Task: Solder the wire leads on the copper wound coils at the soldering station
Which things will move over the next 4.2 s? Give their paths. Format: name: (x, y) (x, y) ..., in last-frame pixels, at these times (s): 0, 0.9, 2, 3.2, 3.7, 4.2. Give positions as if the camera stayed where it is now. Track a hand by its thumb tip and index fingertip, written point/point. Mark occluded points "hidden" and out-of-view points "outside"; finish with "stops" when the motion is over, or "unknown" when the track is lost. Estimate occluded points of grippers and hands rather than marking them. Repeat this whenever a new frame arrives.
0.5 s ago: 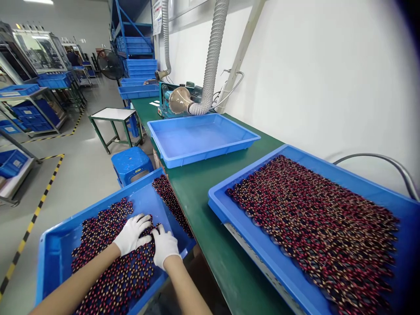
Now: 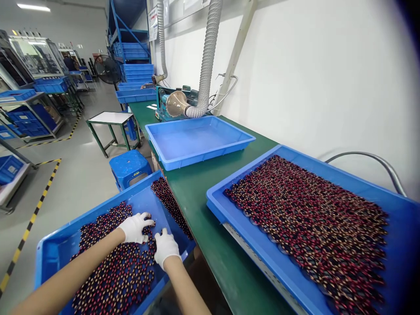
first bunch of copper wound coils: (150, 238) (152, 237) (155, 217) hidden hidden hidden
left hand: (148, 239)/(153, 223) (155, 230)/(155, 225) (141, 215)/(144, 208) outside outside/(224, 313) (159, 258)/(153, 234)
right hand: (159, 259)/(156, 237) (159, 259)/(156, 243) (174, 211)/(175, 206) unknown

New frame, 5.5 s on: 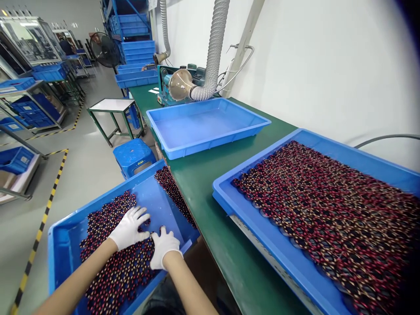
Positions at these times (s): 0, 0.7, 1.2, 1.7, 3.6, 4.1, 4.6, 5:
second bunch of copper wound coils: (144, 240) (148, 232) (148, 232) (149, 229) outside outside outside hidden
left hand: (148, 234)/(147, 219) (152, 208)/(151, 200) (150, 229)/(150, 208) (155, 218)/(153, 207) unknown
right hand: (151, 266)/(151, 234) (156, 253)/(156, 227) (161, 236)/(157, 229) (160, 233)/(155, 225) outside outside unknown

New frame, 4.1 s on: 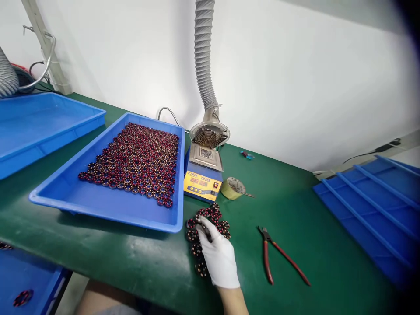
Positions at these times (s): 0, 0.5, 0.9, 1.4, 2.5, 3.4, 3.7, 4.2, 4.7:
first bunch of copper wound coils: (213, 219) (210, 220) (218, 219) (192, 228) hidden hidden hidden hidden hidden
second bunch of copper wound coils: (199, 248) (203, 241) (216, 238) (184, 246) hidden hidden hidden hidden hidden
right hand: (200, 228)/(198, 218) (215, 264)/(224, 236) (228, 252)/(233, 236) outside outside outside outside outside outside

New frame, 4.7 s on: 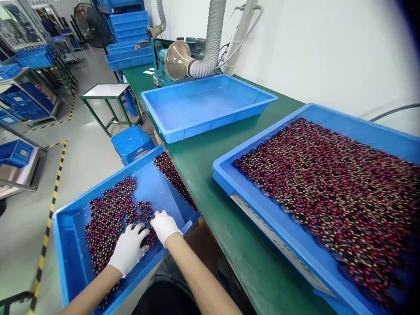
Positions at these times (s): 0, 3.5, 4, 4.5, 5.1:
fourth bunch of copper wound coils: hidden hidden (126, 212) (133, 211) (138, 212)

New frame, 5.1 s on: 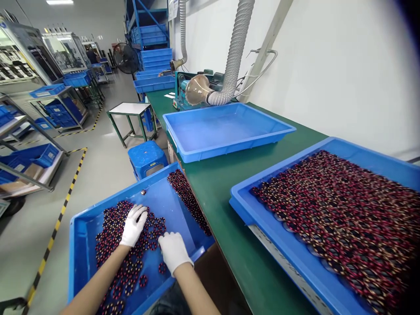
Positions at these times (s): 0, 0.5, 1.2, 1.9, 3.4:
left hand: (147, 211)/(146, 206) (150, 192)/(148, 188) (146, 198)/(145, 196) (154, 215)/(151, 202) (149, 223)/(157, 215)
right hand: (165, 247)/(161, 245) (165, 252)/(164, 249) (170, 234)/(168, 225) (166, 244)/(163, 234) (149, 242)/(152, 222)

